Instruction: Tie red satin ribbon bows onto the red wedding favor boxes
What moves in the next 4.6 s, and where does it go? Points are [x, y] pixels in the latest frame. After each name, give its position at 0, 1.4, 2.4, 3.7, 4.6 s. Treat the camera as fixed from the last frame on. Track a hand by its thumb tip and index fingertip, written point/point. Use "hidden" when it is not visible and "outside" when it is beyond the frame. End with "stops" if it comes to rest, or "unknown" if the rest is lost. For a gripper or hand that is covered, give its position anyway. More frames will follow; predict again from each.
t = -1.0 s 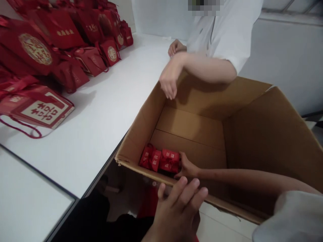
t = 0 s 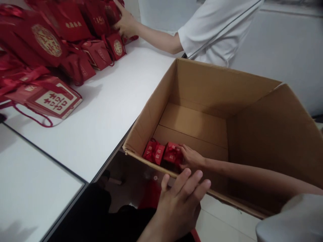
small red favor box with cream label: [173, 155] [186, 145] [173, 154] hidden hidden
right hand: [178, 165]/[175, 149] [198, 132]/[188, 142] [178, 167]/[172, 148] unknown

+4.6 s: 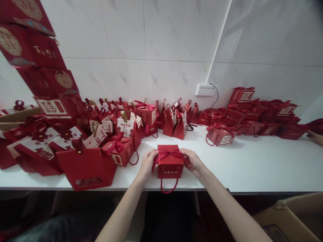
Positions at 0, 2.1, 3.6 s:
wide red favor box with satin bow: [170, 161] [170, 136] [168, 135]
right hand: [178, 149]/[179, 154] [170, 144]/[179, 129] [170, 143]/[175, 129]

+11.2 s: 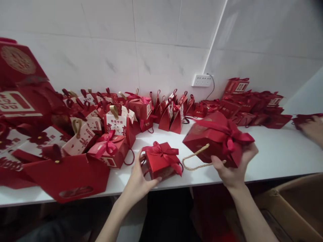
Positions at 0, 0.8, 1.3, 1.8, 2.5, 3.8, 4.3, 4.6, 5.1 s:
red bow box with gold rope handles: [216, 140] [162, 147] [159, 147] stops
red bow box with red cord handles: [161, 161] [139, 146] stops
red purse-shaped box with window: [68, 176] [68, 176] [68, 176] [68, 176] [62, 203] hidden hidden [198, 133] [190, 120]
left hand: [159, 176]/[142, 149] [143, 162]/[123, 151] [138, 176]/[120, 160] [136, 183]/[121, 165] [101, 202]/[19, 220] unknown
right hand: [205, 155]/[235, 135] [165, 159]/[168, 135] [165, 159]/[174, 138] [170, 165]/[176, 149] [174, 163]/[179, 151] unknown

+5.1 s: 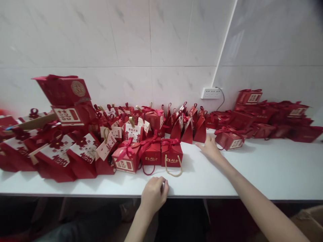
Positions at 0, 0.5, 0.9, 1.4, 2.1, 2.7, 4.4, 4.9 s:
red bow box with gold rope handles: [172, 153] [173, 151] [184, 149] [180, 145] [186, 146] [190, 146] hidden [191, 153]
red bow box with red cord handles: [150, 152] [150, 152] [150, 152] [150, 152] [162, 150] [168, 136] [171, 132] [173, 129]
left hand: [164, 181]/[165, 187] [173, 169]/[173, 176] [176, 130]/[177, 131] [166, 135]/[166, 134] [164, 163]/[167, 148] [172, 140]/[175, 132] [175, 140]/[175, 129] [174, 141]/[178, 132]
right hand: [196, 142]/[204, 135] [175, 159]/[176, 136] [187, 156]/[180, 132] [189, 138]/[187, 135] [188, 152]/[185, 132] [192, 149]/[189, 135] unknown

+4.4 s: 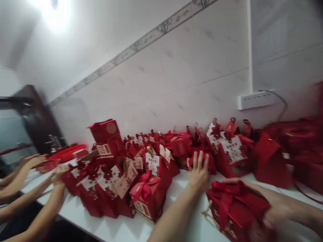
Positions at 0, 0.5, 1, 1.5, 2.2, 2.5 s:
red bow box with gold rope handles: hidden [235, 210] [212, 201] [207, 202] [197, 241] outside
left hand: [210, 172]/[208, 156] [209, 175]/[213, 161] [194, 184]/[196, 188] [202, 209]/[199, 181] [178, 181]/[180, 188] [161, 151]/[159, 162]

